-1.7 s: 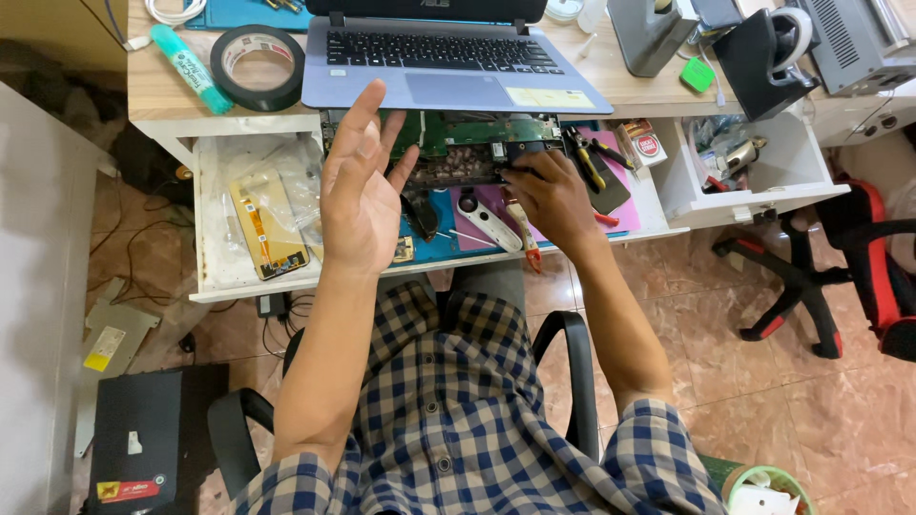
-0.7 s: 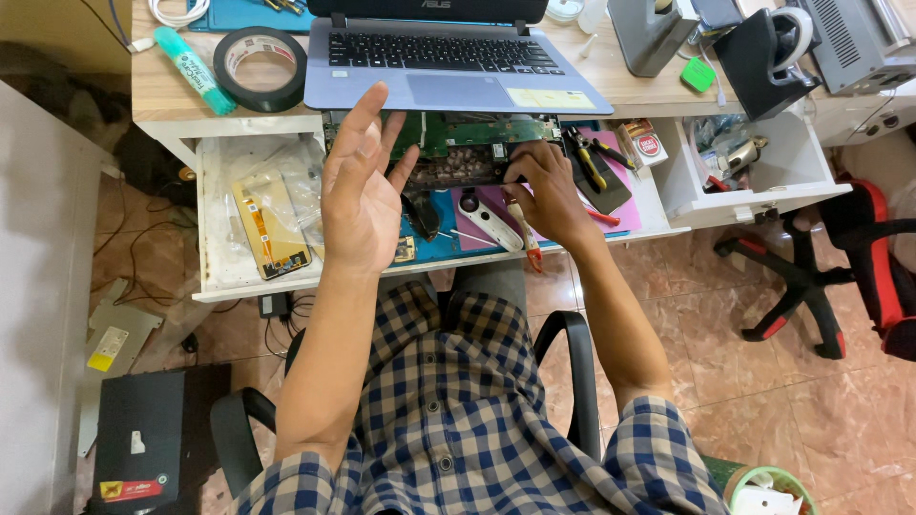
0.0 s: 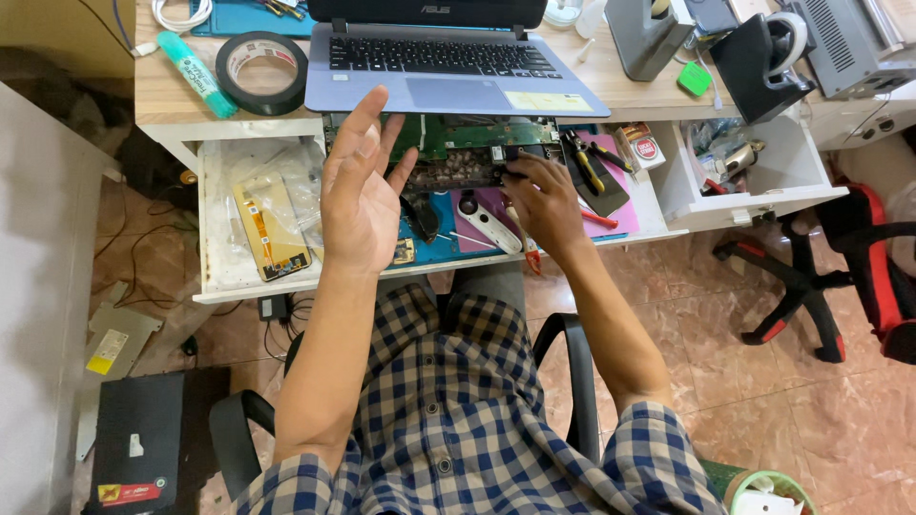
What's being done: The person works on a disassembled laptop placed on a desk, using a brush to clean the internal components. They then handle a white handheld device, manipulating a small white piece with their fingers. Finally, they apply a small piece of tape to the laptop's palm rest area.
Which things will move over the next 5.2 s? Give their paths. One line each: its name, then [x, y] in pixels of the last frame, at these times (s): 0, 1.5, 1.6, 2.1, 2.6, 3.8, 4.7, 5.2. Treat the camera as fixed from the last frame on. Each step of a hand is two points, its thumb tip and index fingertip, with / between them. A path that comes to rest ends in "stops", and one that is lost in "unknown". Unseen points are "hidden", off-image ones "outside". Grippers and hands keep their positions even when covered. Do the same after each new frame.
silver ASUS laptop (keyboard deck and screen): [447, 64] [443, 67] [445, 66] [441, 77] [445, 74] [445, 67] [443, 68] [438, 82]
left hand: [371, 143]/[377, 96] [368, 146]/[377, 97] [369, 149]/[378, 102] [372, 170]/[381, 129] [368, 170]/[381, 128] [366, 150]/[381, 105] [364, 152]/[379, 108] [362, 179]/[378, 140]
right hand: [504, 185]/[505, 183] [528, 163]/[528, 158] [519, 180]/[522, 179] [547, 96]/[545, 102] [601, 89]/[599, 90] [534, 109]/[554, 92] [524, 95]/[530, 99] [586, 171]/[585, 172]

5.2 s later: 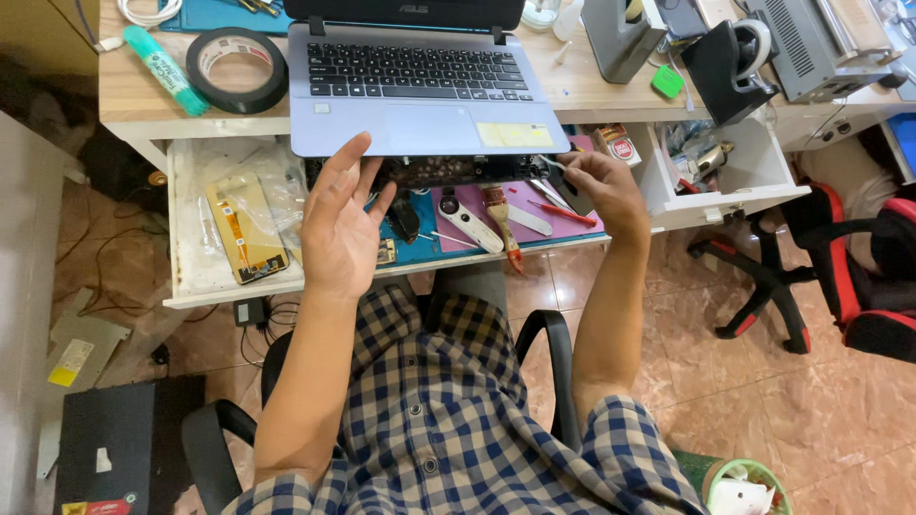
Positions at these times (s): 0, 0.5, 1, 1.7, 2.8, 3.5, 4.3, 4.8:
silver ASUS laptop (keyboard deck and screen): [421, 80] [420, 98] [422, 97] [423, 100] [427, 99] [423, 97] [420, 92] [421, 89]
thin white ribbon cable: [552, 163] [554, 152] [476, 134] stops
left hand: [345, 177]/[361, 137] [344, 212]/[351, 179] [329, 233]/[321, 202] [338, 203]/[296, 170] [340, 205]/[304, 170] [325, 194]/[305, 171] [327, 207]/[311, 187] [337, 214]/[310, 185]
right hand: [569, 170]/[567, 172] [562, 156]/[564, 158] [492, 139]/[491, 139] [546, 156]/[555, 130] [543, 153]/[547, 127] [593, 120]/[588, 111] [681, 19]/[672, 22] [662, 14]/[664, 15]

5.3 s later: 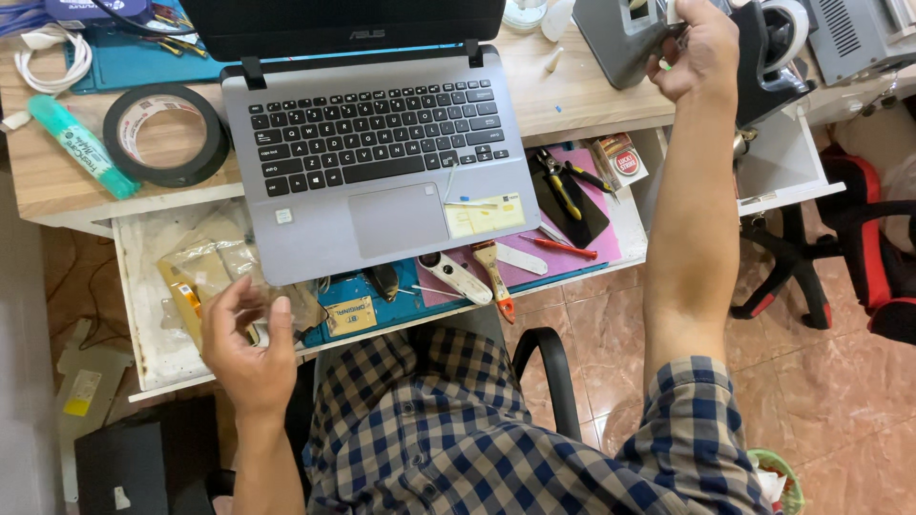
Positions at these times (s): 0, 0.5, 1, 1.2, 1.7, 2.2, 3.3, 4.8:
strip of white masking tape: [673, 13] [670, 6] [673, 8] [677, 18] [673, 27] [711, 31] [586, 80] [483, 135]
left hand: [279, 303]/[249, 281] [661, 84]/[663, 65] [660, 53]/[653, 39] [658, 53]/[655, 29] [641, 55]/[654, 33] [651, 55]/[656, 36] [436, 220]/[448, 196] [441, 219]/[445, 205]
right hand: [676, 7]/[689, 21] [676, 1]/[684, 17] [684, 14]/[682, 16] [687, 22]/[690, 24] [676, 33]/[677, 41] [708, 28]/[707, 36] [561, 142]/[592, 84] [479, 189]/[483, 129]

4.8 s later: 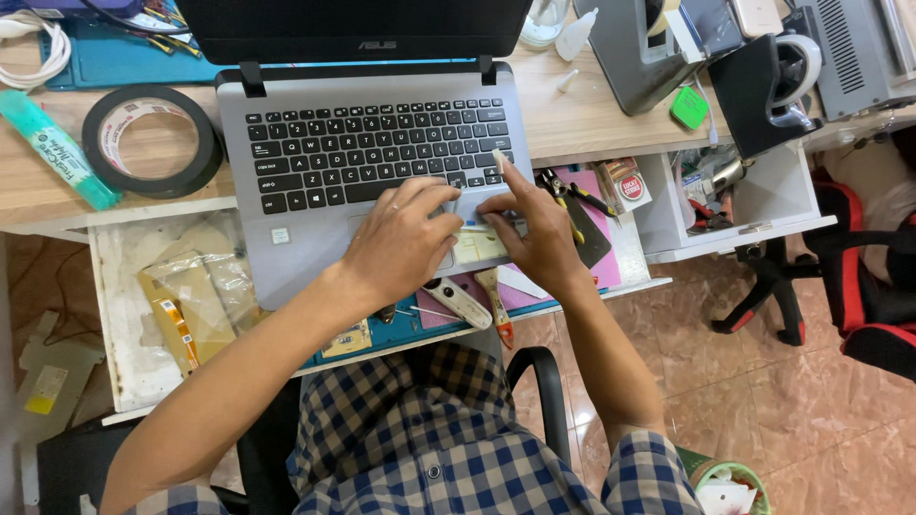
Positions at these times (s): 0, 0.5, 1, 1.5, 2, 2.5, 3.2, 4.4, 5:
strip of white masking tape: [499, 160] [508, 169] [515, 166] [483, 159] [501, 144] [478, 187] [479, 280] [478, 351] [471, 361]
left hand: [449, 241]/[454, 227] [462, 245]/[464, 226] [469, 243]/[469, 224] [453, 221]/[457, 208] [461, 209]/[461, 190] [467, 191]/[469, 195] [463, 274]/[466, 276] [474, 338]/[484, 314] [469, 345]/[482, 322]
right hand: [490, 213]/[502, 155] [502, 219]/[510, 169] [505, 216]/[516, 163] [490, 207]/[484, 158] [498, 209]/[503, 142] [519, 218]/[467, 187] [512, 256]/[581, 208] [515, 342]/[568, 394] [503, 374]/[513, 445]

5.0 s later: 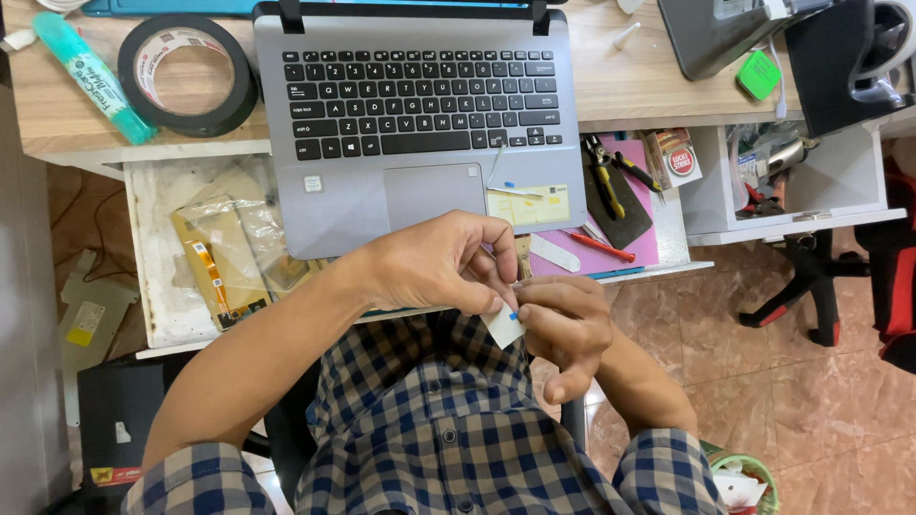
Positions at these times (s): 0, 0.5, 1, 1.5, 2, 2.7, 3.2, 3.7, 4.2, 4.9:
strip of white masking tape: [502, 323] [501, 324] [510, 258] [502, 242] [474, 231] [473, 232] [475, 232] [487, 234] stops
tiny blue plastic tab: [514, 315] [509, 316] [515, 245] [513, 230] [473, 218] [471, 221] [474, 220] [487, 222] [489, 223] hidden
tiny blue plastic tab: [510, 185] [510, 185] [510, 185] [510, 185] [510, 185] hidden hidden [520, 225] [518, 226] [489, 228]
left hand: [501, 307]/[516, 285] [493, 305]/[517, 282] [496, 249]/[502, 225] [487, 235]/[500, 222] [463, 229]/[468, 226] [462, 230]/[467, 227] [463, 232]/[468, 230] [478, 233]/[480, 233] [478, 233]/[483, 231] [483, 234]/[491, 228]
right hand: [535, 340]/[544, 411] [530, 354]/[527, 312] [529, 264]/[514, 244] [524, 235]/[520, 238] [536, 176]/[529, 165] [515, 176]/[518, 179] [542, 179]/[548, 175] [524, 219]/[529, 208] [526, 226]/[527, 227] [502, 219]/[493, 221]

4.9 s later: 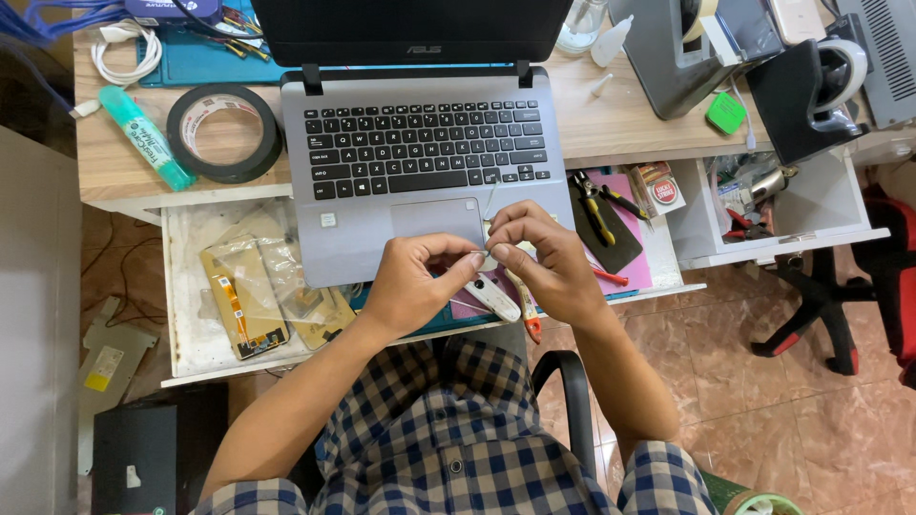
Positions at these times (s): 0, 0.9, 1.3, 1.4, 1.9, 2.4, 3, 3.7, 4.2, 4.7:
strip of white masking tape: [487, 262] [488, 266] [488, 267] [488, 268] [490, 268] [477, 261] [475, 270] [473, 278] stops
tiny blue plastic tab: [485, 253] hidden hidden hidden [489, 255] [473, 249] [476, 263] [473, 270] stops
left hand: [480, 259]/[487, 254] [479, 261]/[487, 254] [480, 263]/[487, 257] [480, 264]/[489, 258] [480, 265]/[486, 259] [466, 256]/[471, 252] [466, 264]/[468, 266] [465, 272]/[472, 274] stops
right hand: [497, 245]/[489, 247] [491, 244]/[488, 250] [489, 244]/[487, 250] [488, 245]/[485, 250] [506, 232]/[500, 234] [490, 279]/[492, 280] [505, 258]/[492, 255] [488, 265]/[487, 271] stops

